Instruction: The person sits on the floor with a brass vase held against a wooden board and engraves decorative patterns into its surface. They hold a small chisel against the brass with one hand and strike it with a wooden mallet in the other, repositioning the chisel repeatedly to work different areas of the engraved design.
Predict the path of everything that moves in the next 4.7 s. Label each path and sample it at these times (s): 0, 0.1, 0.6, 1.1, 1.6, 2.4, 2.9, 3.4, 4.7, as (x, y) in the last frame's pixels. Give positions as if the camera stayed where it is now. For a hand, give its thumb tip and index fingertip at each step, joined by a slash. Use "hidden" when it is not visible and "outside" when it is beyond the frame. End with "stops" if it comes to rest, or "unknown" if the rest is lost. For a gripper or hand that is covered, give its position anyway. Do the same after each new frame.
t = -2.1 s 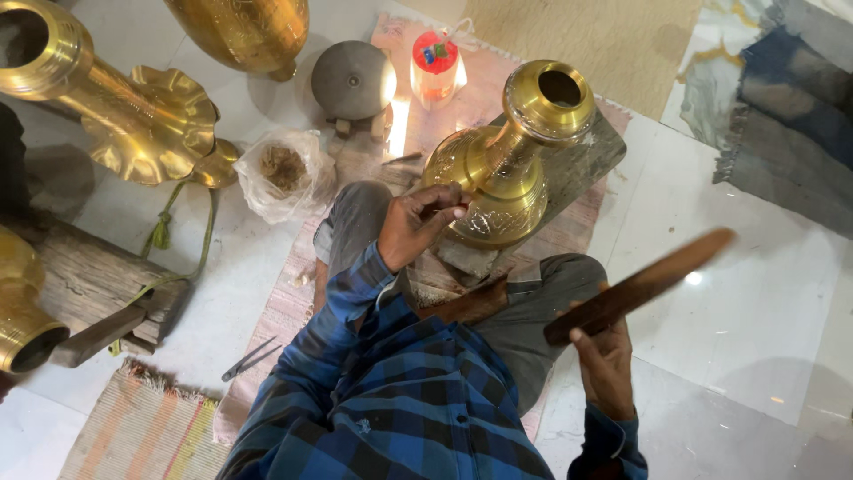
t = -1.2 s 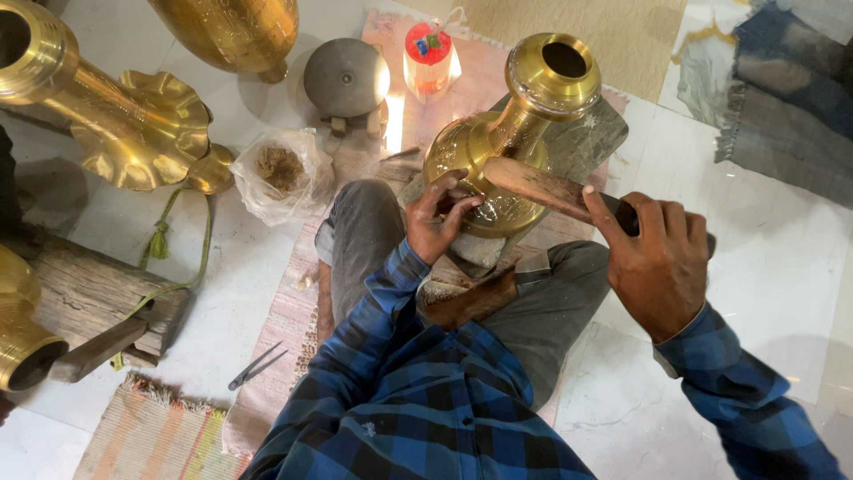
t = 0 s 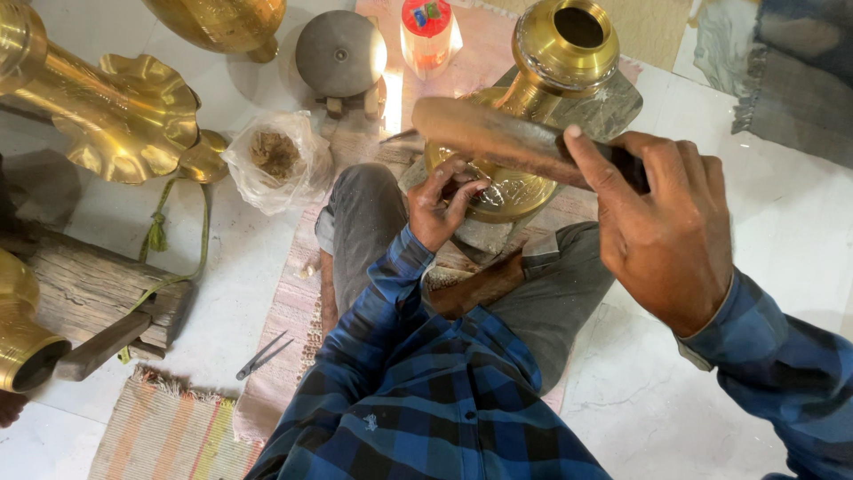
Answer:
flat wooden mallet stick: (553, 151) (550, 144) (564, 157) (560, 146) (569, 159) (618, 177) (624, 172) (623, 176) (607, 176)
left hand: (473, 183)/(463, 157) (474, 185)/(467, 157) (479, 184)/(472, 166) (475, 184)/(467, 158) (481, 186)/(473, 158) (485, 186)/(484, 162) (483, 185)/(480, 153) (484, 185)/(484, 156) (482, 187)/(477, 169)
right hand: (609, 189)/(570, 132) (606, 188)/(567, 138) (612, 186)/(567, 141) (615, 191)/(589, 136) (623, 192)/(582, 151) (636, 184)/(589, 156) (632, 182)/(594, 153) (629, 184)/(596, 155) (610, 191)/(571, 158)

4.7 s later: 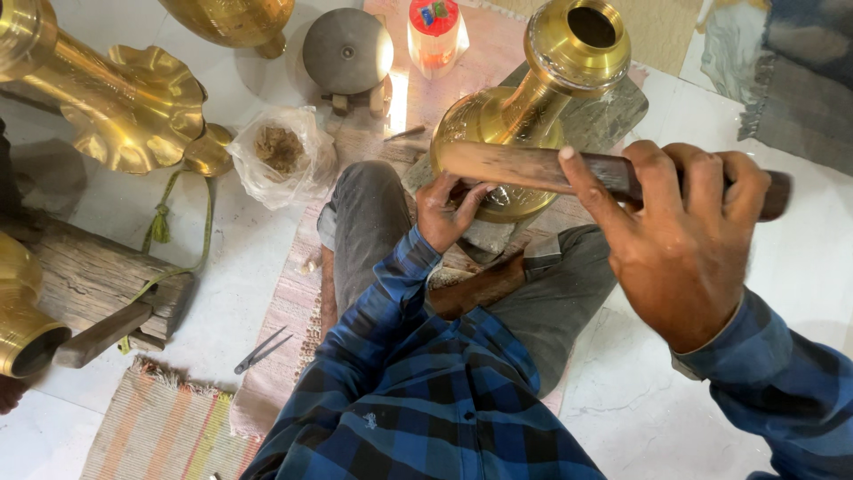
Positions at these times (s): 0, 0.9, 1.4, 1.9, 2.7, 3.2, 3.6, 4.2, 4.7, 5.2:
engraved brass vase with narrow neck: (526, 116) (526, 116) (526, 116) (526, 116) (521, 120) (514, 232) (478, 256) (482, 250) stops
flat wooden mallet stick: (610, 176) (600, 221) (534, 270) (539, 261) (539, 261) (539, 261) (539, 261) (539, 261) (539, 261) (527, 267)
small thin engraving chisel: hidden (367, 177) (359, 211) (381, 215) (383, 207) (374, 212) (370, 219) (367, 228) (367, 222) (395, 188)
left hand: (486, 187)/(481, 169) (383, 168)/(355, 145) (364, 203)/(353, 192) (386, 201)/(375, 191) (391, 193)/(381, 185) (380, 197)/(371, 189) (375, 203)/(368, 196) (376, 217)/(370, 210) (378, 213)/(369, 206) (410, 198)/(398, 168)
right hand: (614, 193)/(575, 159) (614, 262)/(633, 223) (525, 282)/(543, 252) (558, 216)/(577, 195) (506, 108)/(530, 78) (462, 304)/(488, 269) (435, 312)/(445, 287) (447, 312)/(453, 291) (449, 314)/(454, 298) (505, 275)/(523, 248)

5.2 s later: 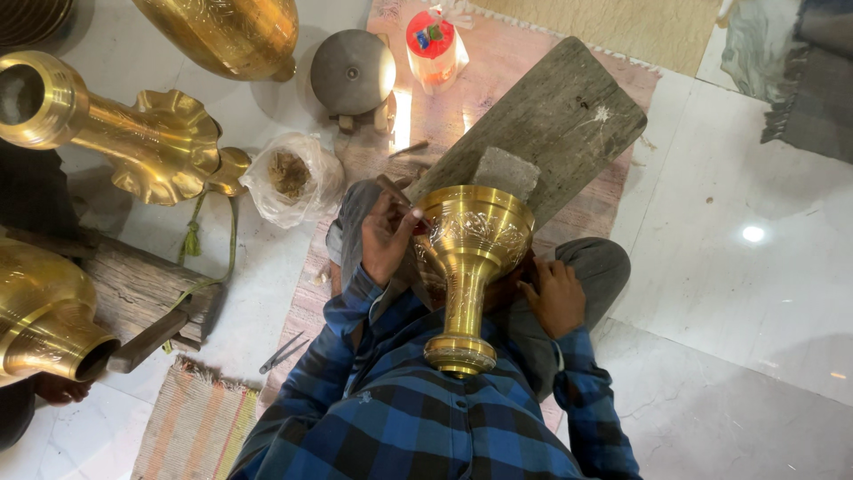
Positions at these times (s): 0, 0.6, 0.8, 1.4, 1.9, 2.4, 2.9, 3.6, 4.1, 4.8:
flat wooden mallet stick: (534, 275) (574, 267) (641, 263) (580, 283) (575, 296) (561, 305) (620, 315) (628, 309) (621, 301) (610, 297)
small thin engraving chisel: (403, 200) (411, 173) (422, 174) (504, 222) (538, 261) (531, 261) (536, 259) (532, 251) (530, 247) (529, 244)
left hand: (417, 210)/(406, 179) (418, 182)/(416, 153) (436, 187)/(426, 150) (501, 245)/(525, 203) (516, 264)/(545, 257) (512, 262)/(556, 256) (510, 261)/(552, 252) (504, 254)/(544, 239) stops
right hand: (515, 279)/(533, 253) (587, 278)/(574, 271) (601, 307)/(624, 291) (547, 326)/(571, 305) (543, 333)/(566, 317) (549, 347)/(575, 320) (575, 344)/(623, 319) (583, 342)/(632, 315) (586, 338)/(625, 309) (599, 337)/(630, 300)

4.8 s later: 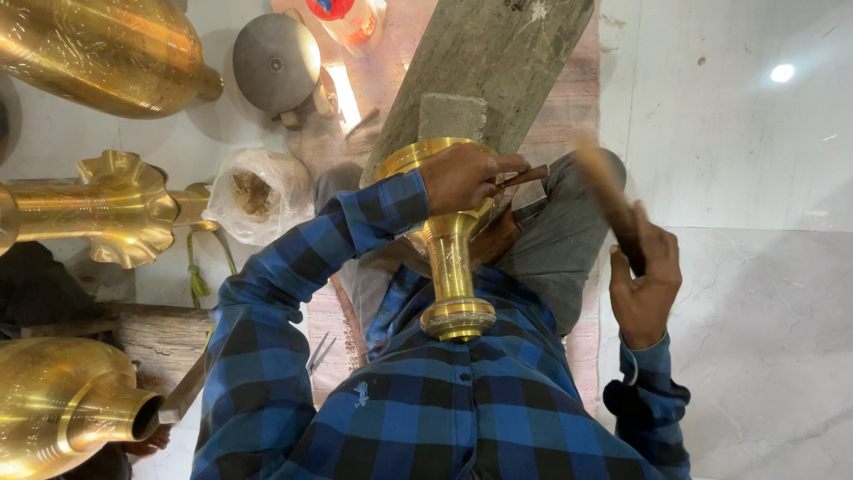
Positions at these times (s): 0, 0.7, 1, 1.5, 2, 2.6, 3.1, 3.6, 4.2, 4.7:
flat wooden mallet stick: (613, 207) (610, 204) (632, 195) (627, 193) (647, 177) (601, 194) (600, 188) (622, 182) (589, 183) (586, 175)
small thin engraving chisel: (517, 179) (515, 179) (513, 179) (510, 176) (509, 176) (506, 172) (502, 171) (499, 170) (495, 170) (492, 169)
left hand: (498, 192)/(528, 165) (495, 187)/(524, 167) (495, 192)/(522, 168) (489, 192)/(522, 161) (486, 186)/(520, 162) (485, 186)/(519, 151) (490, 189)/(515, 157) (486, 188)/(513, 153) (484, 187)/(508, 151) (477, 185)/(507, 152)
right hand: (618, 249)/(637, 202) (614, 248)/(635, 202) (616, 241)/(649, 199) (614, 237)/(647, 193) (618, 237)/(658, 189) (626, 236)/(626, 192) (628, 228)/(635, 186) (623, 229)/(647, 179) (628, 226)/(617, 181) (625, 220)/(616, 177)

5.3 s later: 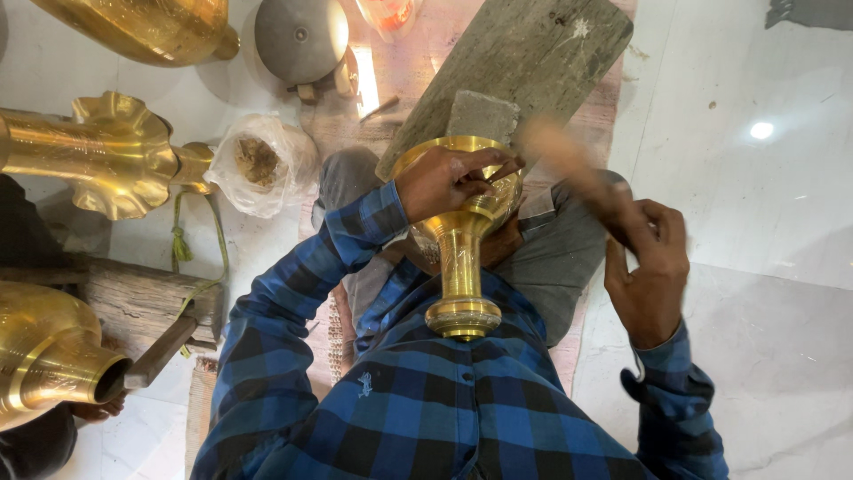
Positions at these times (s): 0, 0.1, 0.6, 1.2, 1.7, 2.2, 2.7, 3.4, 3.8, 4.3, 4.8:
flat wooden mallet stick: (592, 184) (591, 185) (602, 177) (581, 174) (589, 164) (589, 157) (593, 147) (588, 136) (577, 136) (571, 131) (553, 130)
small thin engraving chisel: (500, 173) (498, 172) (496, 172) (491, 171) (491, 168) (489, 167) (486, 168) (484, 166) (476, 166) (474, 165) (469, 166)
left hand: (486, 188)/(517, 156) (483, 189)/(512, 155) (480, 190)/(511, 152) (482, 188)/(503, 152) (483, 191)/(504, 151) (483, 189)/(499, 154) (483, 186)/(495, 148) (483, 184)/(495, 146) (483, 186)/(494, 149) (480, 184)/(487, 145) (479, 182)/(485, 144)
right hand: (611, 237)/(621, 186) (625, 236)/(624, 190) (615, 223)/(638, 175) (629, 219)/(611, 175) (635, 206)/(627, 159) (623, 210)/(631, 158) (613, 201)/(625, 140) (621, 198)/(628, 140) (619, 182)/(615, 135) (612, 187)/(615, 129) (597, 182)/(589, 125)

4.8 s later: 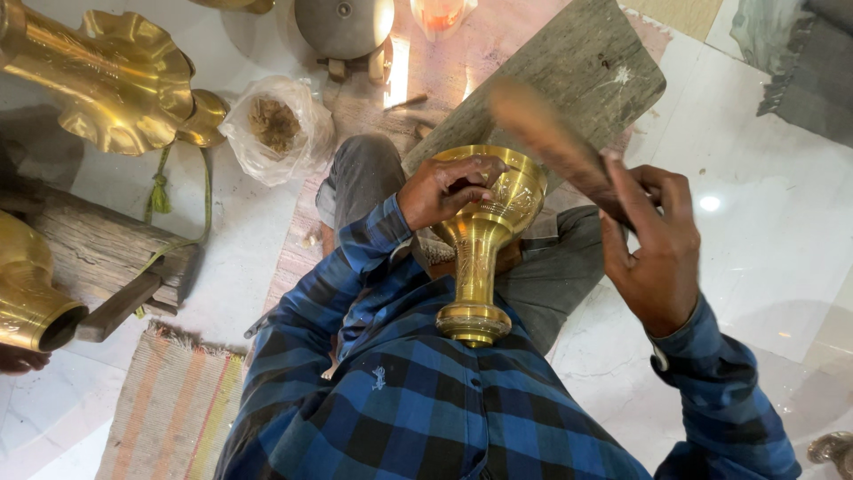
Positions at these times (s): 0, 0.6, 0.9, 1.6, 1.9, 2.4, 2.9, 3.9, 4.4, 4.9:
flat wooden mallet stick: (580, 161) (568, 169) (565, 168) (571, 170) (568, 149) (558, 156) (563, 168) (549, 150) (556, 168) (562, 166)
left hand: (486, 195)/(501, 160) (487, 198)/(495, 165) (486, 197)/(498, 163) (484, 196)/(492, 165) (484, 196)/(489, 159) (482, 194)/(486, 157) (480, 197)/(483, 159) (477, 197)/(477, 161) (476, 195)/(478, 160) (475, 197)/(479, 166)
right hand: (607, 218)/(617, 164) (627, 206)/(597, 166) (626, 207)/(592, 162) (623, 201)/(593, 158) (611, 209)/(610, 148) (611, 212)/(587, 160) (616, 194)/(576, 156) (599, 205)/(584, 146) (606, 201)/(570, 160) (612, 188)/(567, 150)

